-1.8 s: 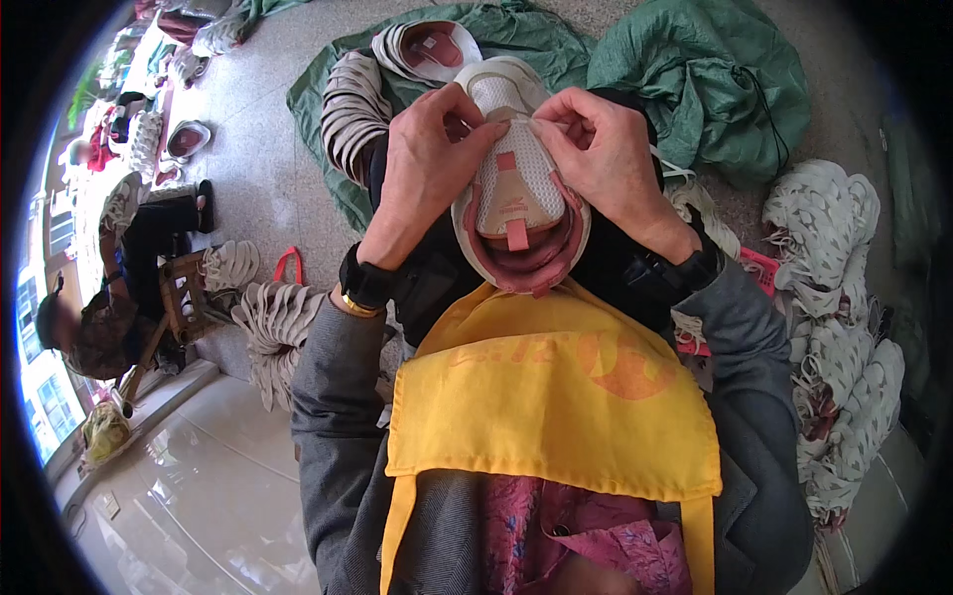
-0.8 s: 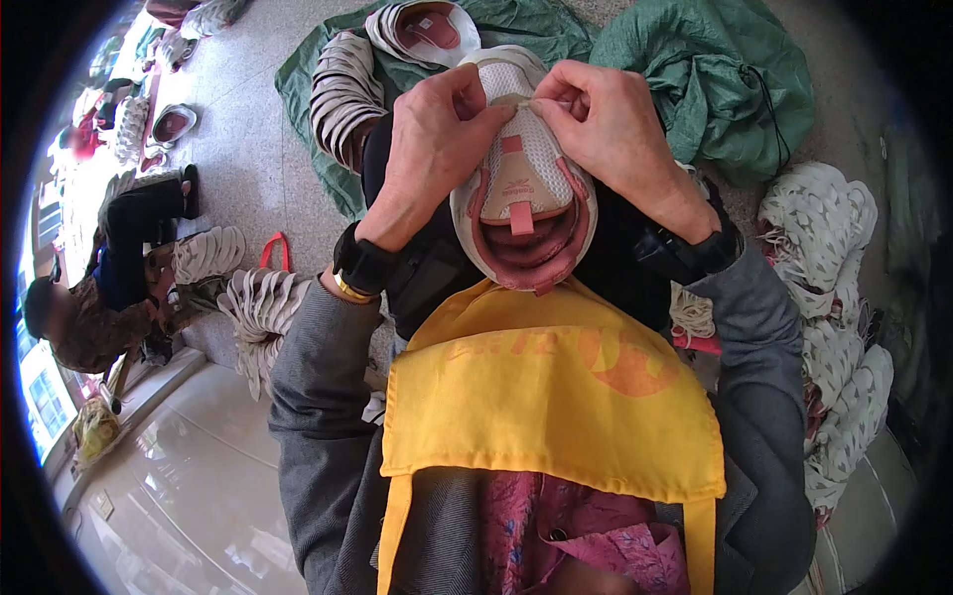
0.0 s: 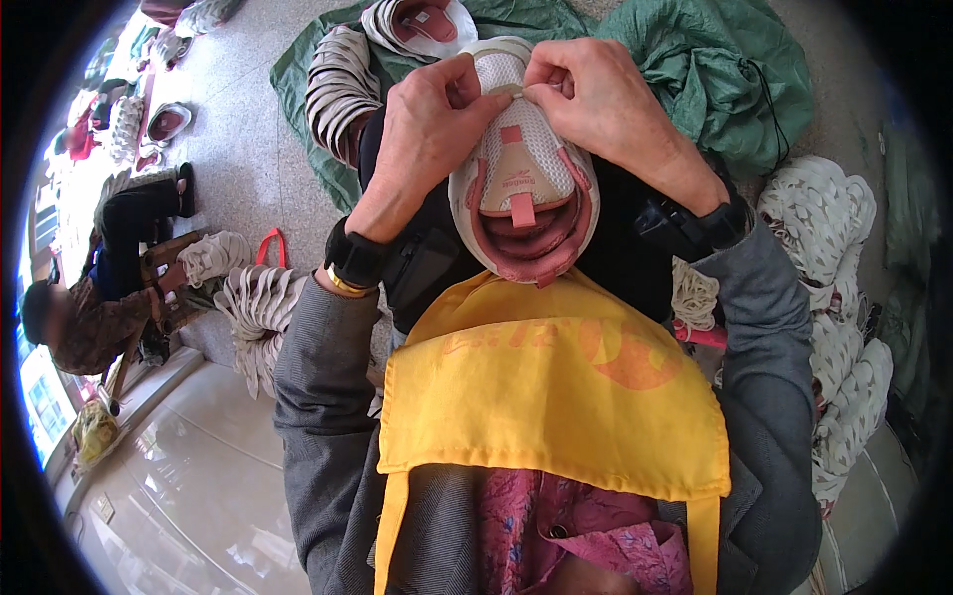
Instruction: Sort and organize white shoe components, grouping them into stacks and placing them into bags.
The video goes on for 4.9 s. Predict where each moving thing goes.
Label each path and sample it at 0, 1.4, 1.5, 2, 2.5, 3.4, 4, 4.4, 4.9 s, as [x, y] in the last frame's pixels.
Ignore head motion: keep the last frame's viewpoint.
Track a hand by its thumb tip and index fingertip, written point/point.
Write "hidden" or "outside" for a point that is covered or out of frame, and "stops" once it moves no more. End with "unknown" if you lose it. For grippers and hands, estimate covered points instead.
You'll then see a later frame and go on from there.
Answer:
left hand: [505, 99]/[467, 102] [501, 106]/[481, 101] [500, 106]/[483, 101] [498, 106]/[483, 100] [503, 108]/[487, 100] stops

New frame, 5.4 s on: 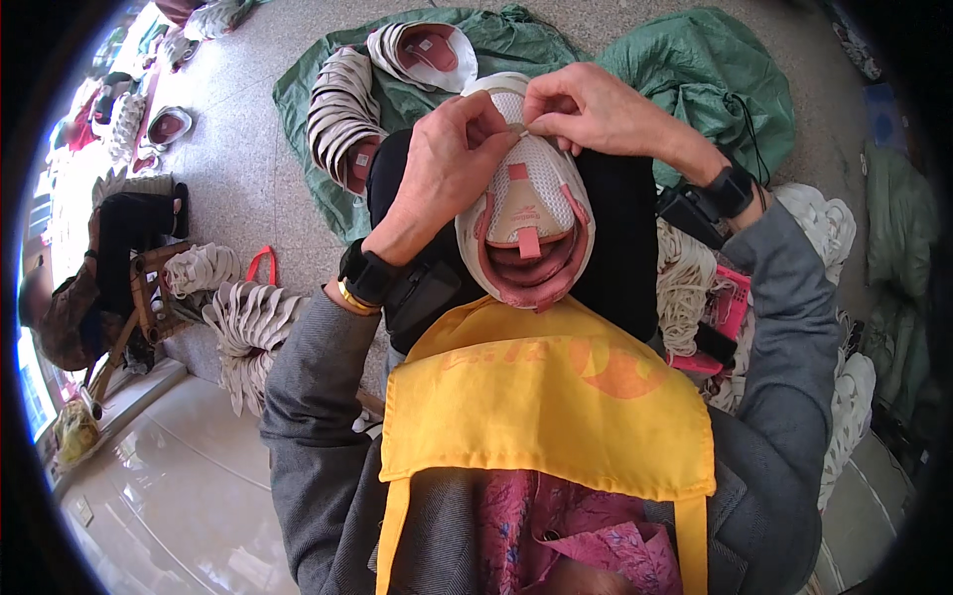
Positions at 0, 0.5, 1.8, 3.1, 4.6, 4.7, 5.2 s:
left hand: [512, 133]/[498, 130] [509, 137]/[496, 131] [506, 143]/[495, 139] stops
right hand: [539, 125]/[540, 120] [535, 119]/[543, 110] [535, 123]/[539, 114] [534, 132]/[541, 130] [530, 130]/[536, 121] [530, 129]/[536, 120] [527, 131]/[538, 141]

